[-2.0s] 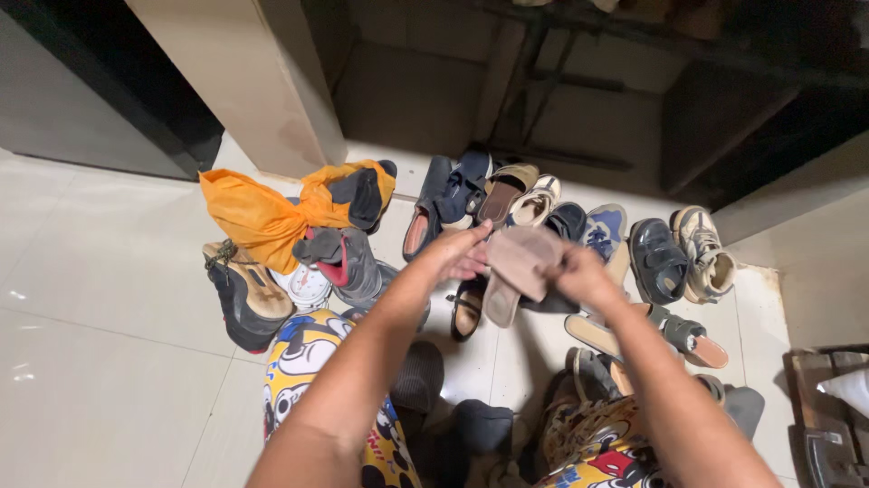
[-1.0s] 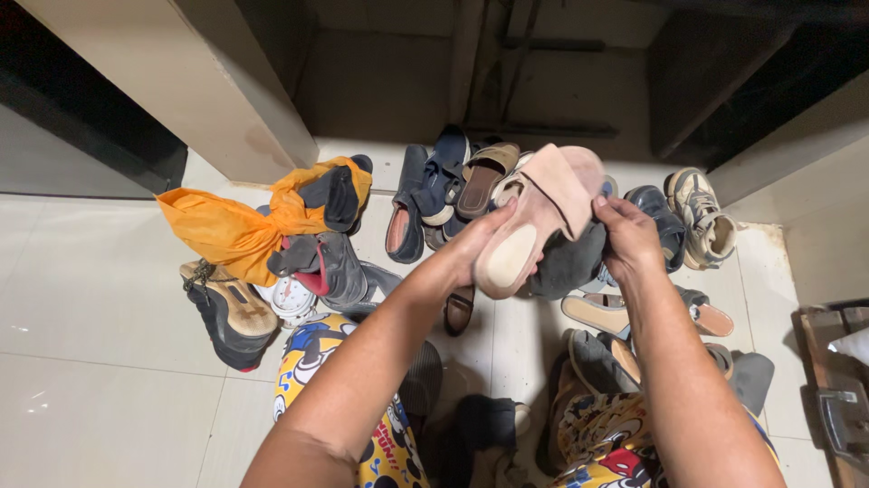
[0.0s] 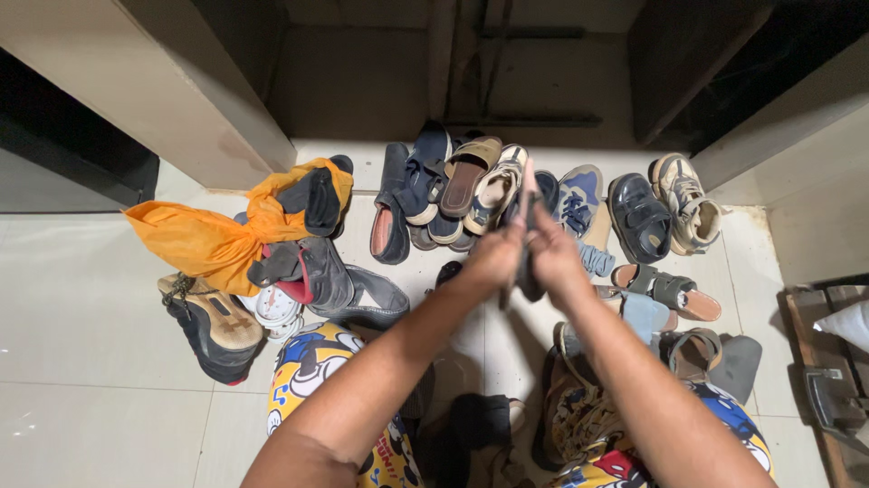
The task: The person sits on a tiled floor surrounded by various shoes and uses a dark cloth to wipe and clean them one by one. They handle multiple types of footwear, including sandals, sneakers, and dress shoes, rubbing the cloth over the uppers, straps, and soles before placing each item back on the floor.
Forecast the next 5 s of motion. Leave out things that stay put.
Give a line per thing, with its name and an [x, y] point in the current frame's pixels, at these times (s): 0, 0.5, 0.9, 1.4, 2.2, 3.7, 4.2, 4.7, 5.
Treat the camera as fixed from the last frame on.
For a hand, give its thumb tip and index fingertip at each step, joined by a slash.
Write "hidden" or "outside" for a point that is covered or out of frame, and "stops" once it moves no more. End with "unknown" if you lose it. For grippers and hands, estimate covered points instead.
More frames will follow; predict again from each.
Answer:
pink slide sandal: [520, 230] [531, 246] [520, 235] [476, 192] [490, 202] [552, 255] [539, 243] [521, 225] [529, 227]
dark gray cloth: [530, 268] [541, 263] [528, 271] [483, 259] [495, 256] [584, 213] [560, 214] [541, 238] [553, 227]
left hand: [516, 221]/[519, 245] [527, 237]/[528, 259] [516, 232]/[515, 256] [465, 187]/[484, 205] [480, 196]/[497, 218] [549, 268]/[539, 251] [534, 258]/[526, 240] [517, 230]/[527, 234] [514, 229]/[531, 241]
right hand: [531, 233]/[529, 211] [543, 224]/[534, 210] [530, 230]/[526, 209] [495, 270]/[482, 239] [509, 259]/[494, 218] [593, 183]/[594, 158] [574, 185]/[572, 165] [551, 203]/[542, 197] [570, 191]/[561, 184]

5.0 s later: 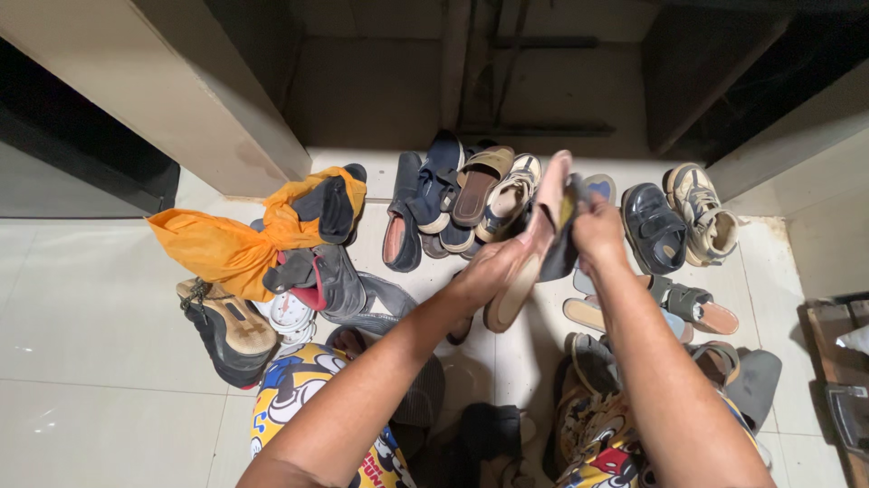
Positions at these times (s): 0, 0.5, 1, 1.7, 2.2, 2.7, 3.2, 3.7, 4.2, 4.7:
pink slide sandal: [538, 237] [500, 212] [508, 229] [519, 244] [479, 186] [463, 190] [483, 199] [531, 234] [511, 249] [503, 227]
dark gray cloth: [562, 237] [535, 260] [525, 265] [535, 273] [488, 271] [485, 270] [502, 292] [581, 251] [573, 269] [525, 264]
left hand: [522, 239]/[540, 251] [487, 203]/[508, 226] [501, 218]/[512, 242] [513, 236]/[524, 262] [466, 194]/[490, 198] [446, 189]/[471, 200] [470, 194]/[493, 211] [525, 227]/[531, 250] [489, 249]/[477, 215] [476, 196]/[499, 219]
right hand: [580, 201]/[570, 194] [533, 226]/[529, 209] [525, 243]/[524, 204] [542, 237]/[535, 214] [497, 272]/[479, 227] [500, 286]/[478, 243] [512, 269]/[490, 225] [584, 215]/[589, 173] [567, 224]/[562, 215] [536, 230]/[531, 216]

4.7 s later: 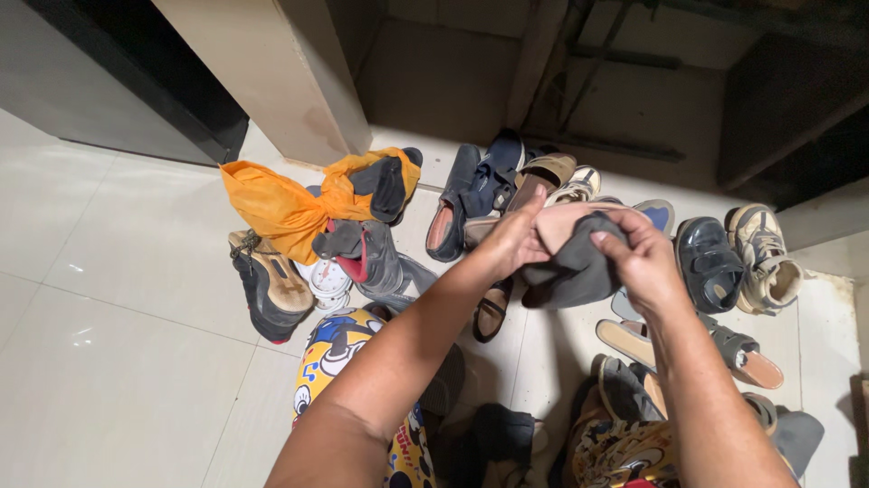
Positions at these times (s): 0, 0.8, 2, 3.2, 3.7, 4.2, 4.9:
pink slide sandal: [559, 228] [511, 230] [512, 240] [546, 190] [532, 175] [516, 170] [533, 235]
dark gray cloth: [578, 267] [570, 243] [589, 197] [551, 251] [527, 269] [580, 294] [598, 267]
left hand: [536, 192]/[554, 220] [554, 249]/[556, 252] [565, 205]/[575, 219] [523, 185]/[537, 173] [506, 167]/[527, 160] [505, 163]/[508, 138] [553, 272]/[575, 259]
right hand: [596, 235]/[593, 220] [576, 236]/[571, 213] [593, 234]/[582, 195] [561, 242]/[585, 200] [523, 296]/[521, 246] [568, 250]/[567, 238] [608, 226]/[602, 202]

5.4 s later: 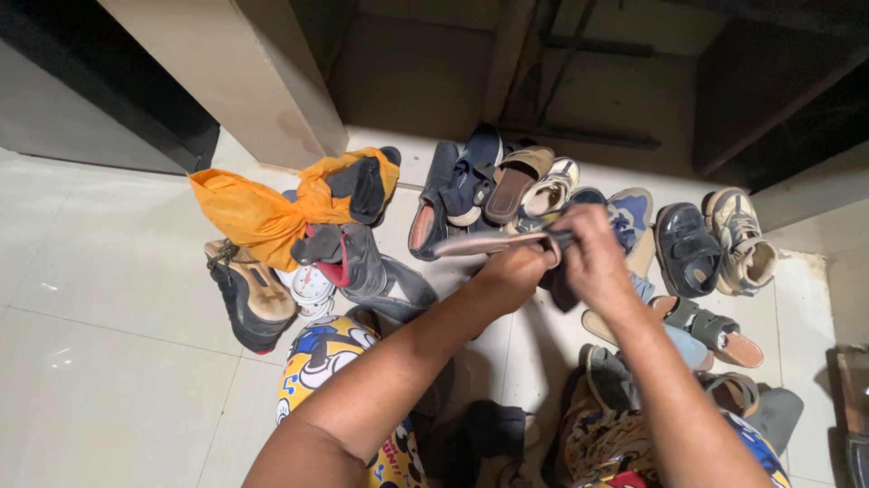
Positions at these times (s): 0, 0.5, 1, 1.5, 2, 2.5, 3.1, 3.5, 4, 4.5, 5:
pink slide sandal: [505, 240] [515, 235] [563, 238] [544, 249] [562, 274] [554, 278] [554, 278] [560, 277] [566, 273] [555, 267] [526, 216]
dark gray cloth: [562, 264] [575, 263] [590, 286] [594, 254] [594, 252] [592, 251] [581, 252] [593, 255] [599, 255] [586, 249] [538, 273]
left hand: [540, 267]/[552, 266] [554, 290]/[549, 277] [560, 253]/[572, 217] [533, 242]/[532, 219] [537, 317]/[548, 293] [562, 306]/[555, 279] [556, 301]/[551, 274] [570, 304]/[568, 273] [566, 307]/[574, 267] [545, 261]/[558, 238] [513, 219]/[510, 196]
right hand: [571, 239]/[556, 224] [589, 239]/[573, 221] [584, 229]/[581, 229] [602, 218]/[603, 207] [610, 225]/[615, 199] [607, 217]/[614, 191] [593, 219]/[599, 192] [609, 210]/[615, 183] [612, 210]/[621, 188] [595, 219]/[599, 195] [536, 252]/[539, 227]

